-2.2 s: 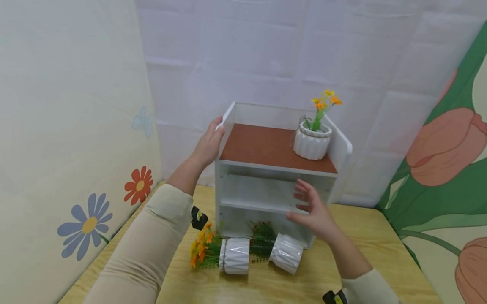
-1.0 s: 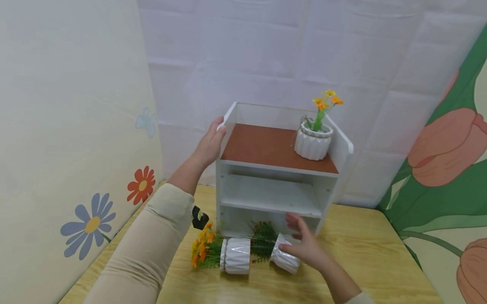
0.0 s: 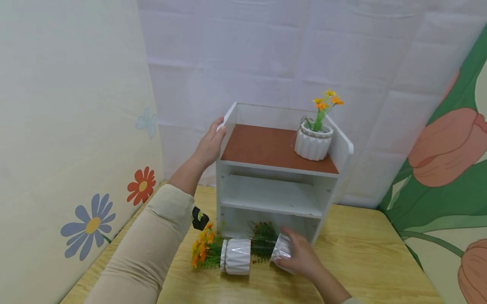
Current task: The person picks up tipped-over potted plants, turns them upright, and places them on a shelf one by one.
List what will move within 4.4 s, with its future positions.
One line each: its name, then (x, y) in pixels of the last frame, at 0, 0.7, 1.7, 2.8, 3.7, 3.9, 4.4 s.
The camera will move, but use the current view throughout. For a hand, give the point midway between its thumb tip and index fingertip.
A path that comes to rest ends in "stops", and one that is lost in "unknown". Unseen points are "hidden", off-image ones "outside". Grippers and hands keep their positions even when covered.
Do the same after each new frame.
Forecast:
white pot with green leaves and small red flowers: (283, 253) (283, 251) (284, 251) (292, 251) (300, 252) (302, 254) (305, 257)
right hand: (271, 245) (270, 246) (270, 249) (281, 248) (292, 251) (294, 252) (300, 254)

